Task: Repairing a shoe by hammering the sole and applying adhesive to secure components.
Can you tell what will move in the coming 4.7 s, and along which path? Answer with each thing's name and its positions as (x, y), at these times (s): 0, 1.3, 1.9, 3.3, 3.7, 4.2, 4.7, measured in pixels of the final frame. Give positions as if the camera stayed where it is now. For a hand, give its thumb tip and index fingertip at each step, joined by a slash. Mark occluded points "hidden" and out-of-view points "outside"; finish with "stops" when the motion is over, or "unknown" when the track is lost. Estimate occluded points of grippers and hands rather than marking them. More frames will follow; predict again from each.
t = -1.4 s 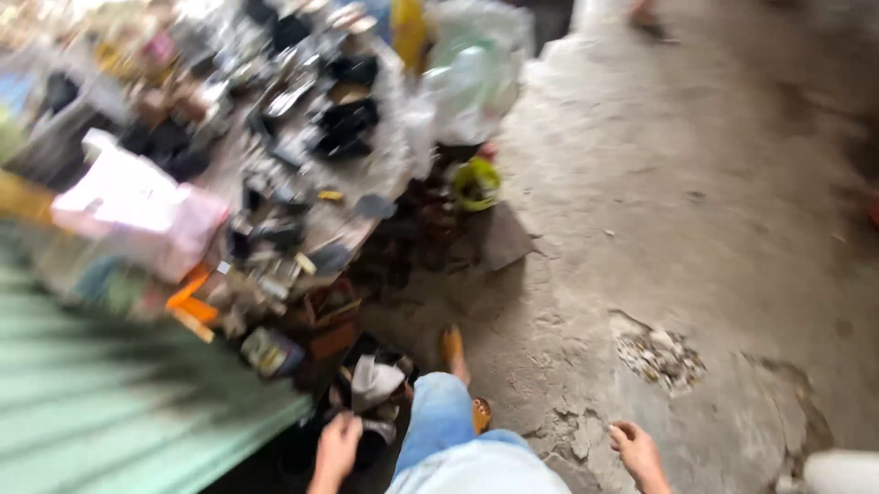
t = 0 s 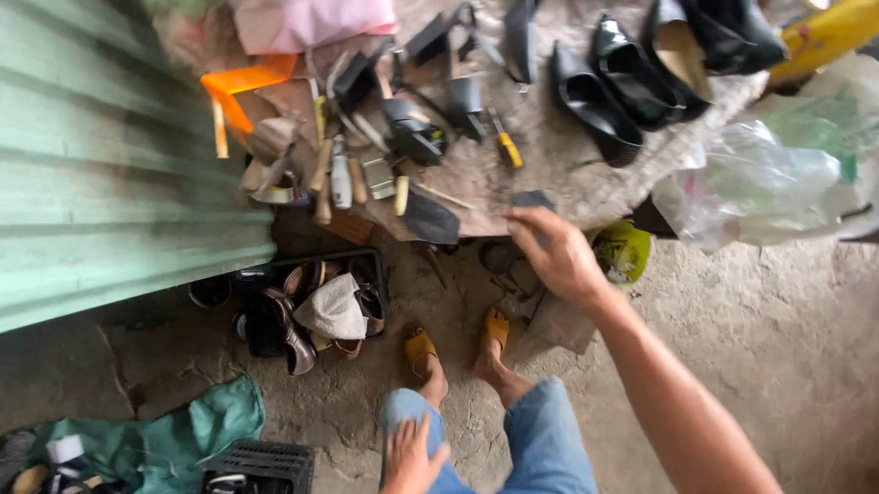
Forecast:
black block-heel sandal: (391, 103) (482, 253) (451, 372) (513, 354) (507, 361) (474, 374) (471, 376)
dark rubber sole piece: (430, 218) (430, 218) (430, 218) (430, 218) (432, 239) (450, 367) (458, 372)
left hand: (446, 447)/(427, 411) (408, 316)/(392, 300) (447, 386)/(425, 367) (423, 241)/(427, 212) (421, 265)/(421, 247) (440, 376)/(447, 375) (444, 375)/(449, 380)
right hand: (514, 229)/(505, 213) (503, 272)/(505, 213) (458, 342)/(442, 360) (540, 322)/(505, 325) (533, 328)/(498, 333) (488, 333)/(457, 347) (476, 329)/(448, 347)

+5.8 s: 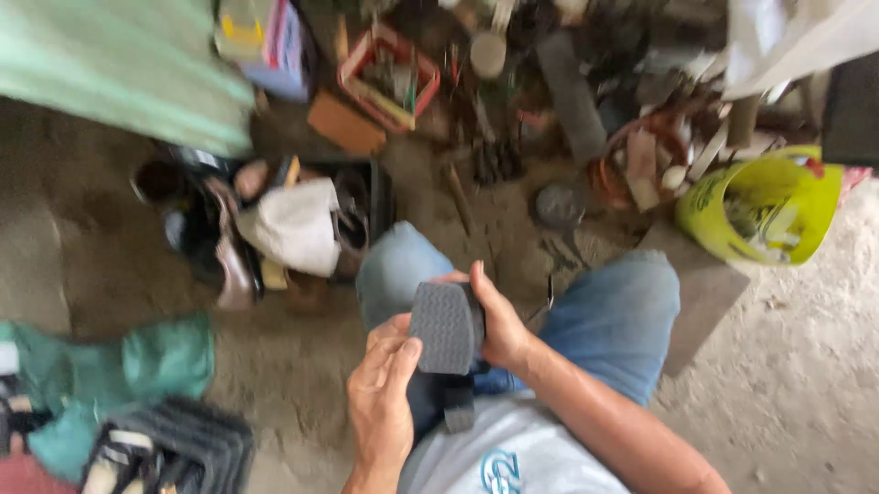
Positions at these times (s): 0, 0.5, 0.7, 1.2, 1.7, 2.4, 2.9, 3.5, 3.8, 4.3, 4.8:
black block-heel sandal: (460, 373) (475, 329) (480, 315) (476, 314) (459, 327) (434, 326) (432, 338) (432, 350) (430, 361) (458, 349) (451, 347)
dark rubber sole piece: (444, 328) outside outside outside hidden hidden hidden hidden hidden hidden hidden
dark rubber sole piece: outside outside outside outside (387, 292) (440, 368) (441, 373) (443, 372) (443, 369) (486, 347) (472, 343)
left hand: (414, 347)/(422, 350) outside outside outside (368, 315)/(384, 318) (411, 384)/(413, 404) (413, 391)/(416, 403) (417, 389)/(420, 400) (423, 389)/(427, 400) (463, 381)/(457, 391) (446, 363)/(439, 383)
right hand: (477, 265)/(430, 290) (505, 258)/(462, 276) (512, 253)/(469, 270) (511, 245)/(462, 267) (488, 248)/(444, 275) (457, 284)/(410, 318) (456, 300)/(409, 331) (463, 313)/(412, 329) (446, 339)/(419, 333) (518, 309)/(483, 308) (503, 306)/(476, 303)

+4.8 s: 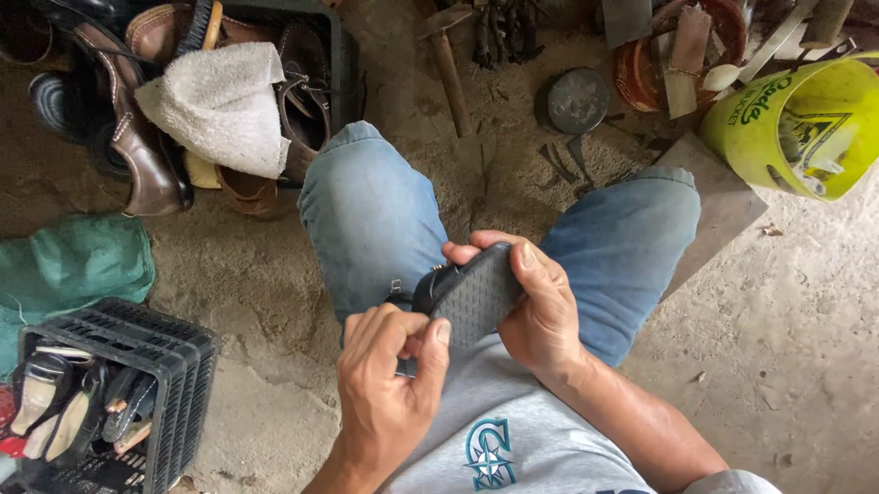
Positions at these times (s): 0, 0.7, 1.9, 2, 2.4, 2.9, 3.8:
black block-heel sandal: (446, 299) (406, 287) (454, 322) (443, 323) (445, 305) (447, 288) (458, 286)
dark rubber sole piece: (477, 299) (426, 240) (469, 257) (461, 257) (460, 236) (478, 241) hidden
left hand: (442, 325)/(431, 348) (385, 264)/(379, 289) (456, 302)/(430, 324) (444, 295)/(414, 326) (441, 293)/(413, 325) (437, 303)/(421, 297) (459, 342)/(428, 310)
right hand: (518, 248)/(479, 239) (458, 180)/(406, 175) (483, 195)/(443, 207) (476, 196)/(434, 212) (477, 287)/(460, 209) (472, 304)/(488, 211) (477, 280)/(459, 235)

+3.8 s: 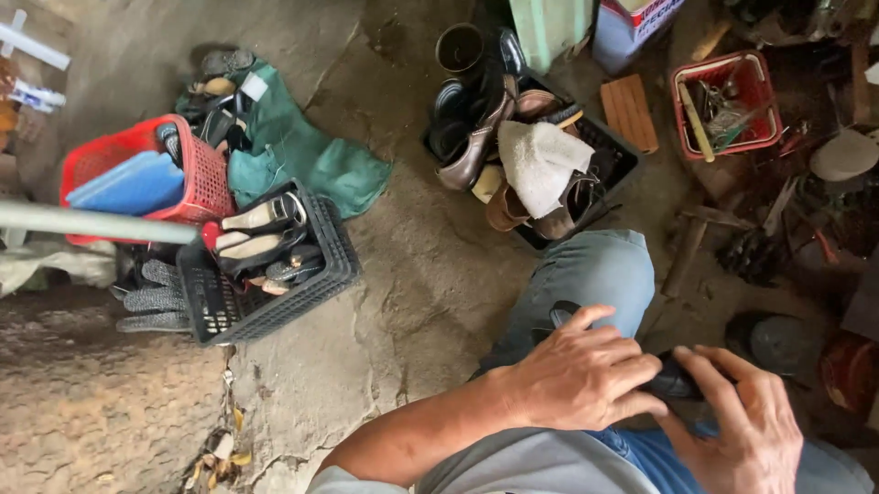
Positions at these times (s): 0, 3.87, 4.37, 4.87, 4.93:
black block-heel sandal: (666, 377) hidden hidden (660, 302) (649, 325)
dark rubber sole piece: hidden hidden hidden (690, 253) (699, 274)

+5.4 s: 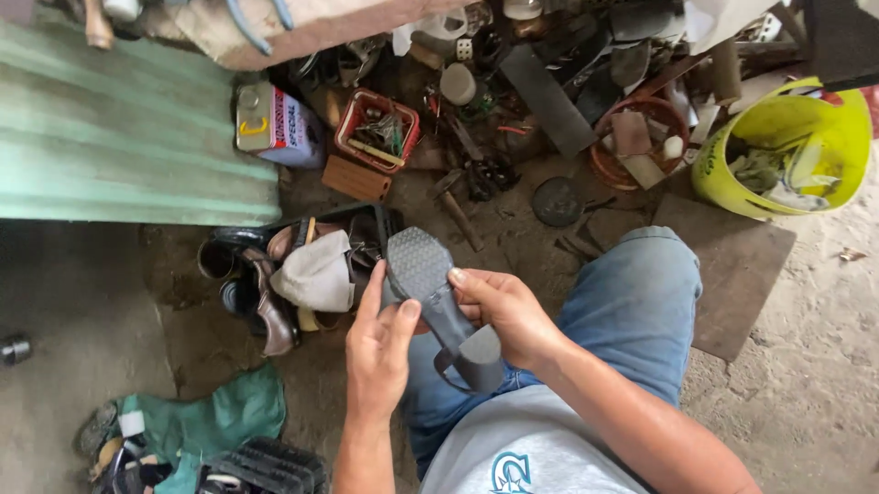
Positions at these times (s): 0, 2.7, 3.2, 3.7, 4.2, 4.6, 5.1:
black block-heel sandal: (446, 316) (467, 219) (480, 234) (469, 275) (560, 230) (483, 262) (416, 270)
dark rubber sole piece: (419, 263) (495, 183) (486, 221) (484, 221) (482, 221) (480, 221) (391, 258)
left hand: (410, 306)/(381, 262) (461, 204)/(478, 203) (465, 275)/(465, 284) (518, 288)/(531, 280) (508, 281)/(511, 262) (442, 272)/(453, 286) (414, 295)/(367, 265)
right hand: (451, 276)/(440, 297) (675, 391)/(702, 381) (545, 200)/(531, 148) unknown

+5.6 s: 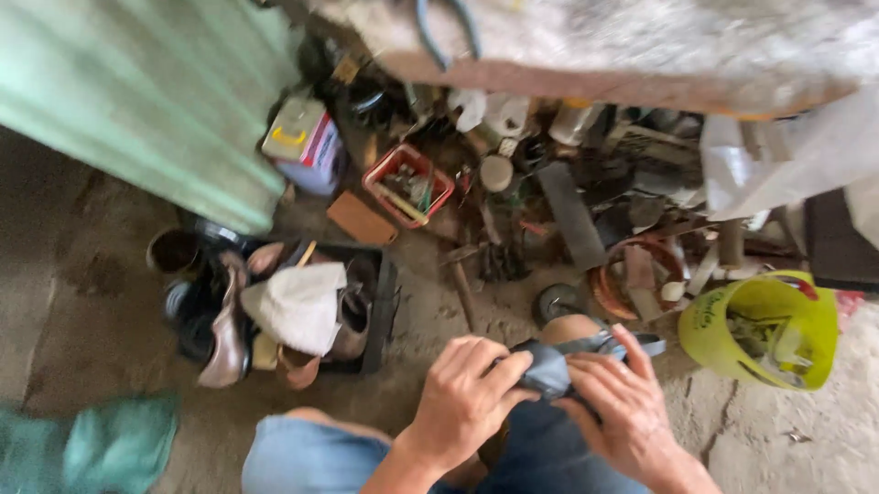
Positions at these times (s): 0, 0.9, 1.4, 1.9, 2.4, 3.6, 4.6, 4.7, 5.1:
black block-heel sandal: (563, 377) (636, 370) (605, 357) (573, 356) (566, 351) (686, 361) (565, 371) (555, 367) (542, 366)
dark rubber sole piece: (540, 368) (621, 318) (584, 308) (549, 314) (545, 315) (674, 309) (538, 333) (528, 330) (519, 333)
wooden-handled hammer: (463, 281) (457, 277) (436, 264) (460, 396) (519, 368) (299, 297) (461, 351) (446, 409) outside
white cloth: (298, 306) (298, 306) (298, 306) (298, 306) (298, 306) (306, 306) (559, 384) stops
left hand: (542, 390)/(527, 361) (463, 284)/(445, 282) (444, 277)/(442, 297) (489, 401)/(486, 376) (543, 391)/(524, 378) (287, 331)/(284, 318) (473, 382)/(482, 334) (471, 431)/(453, 393) outside/(455, 459)
right hand: (556, 397)/(559, 373) (738, 347)/(690, 350) (616, 402)/(667, 333) (576, 397)/(583, 346) (567, 403)/(588, 327) (715, 405)/(715, 349) (569, 412)/(588, 360) (556, 409)/(569, 360) (550, 415)/(557, 363)

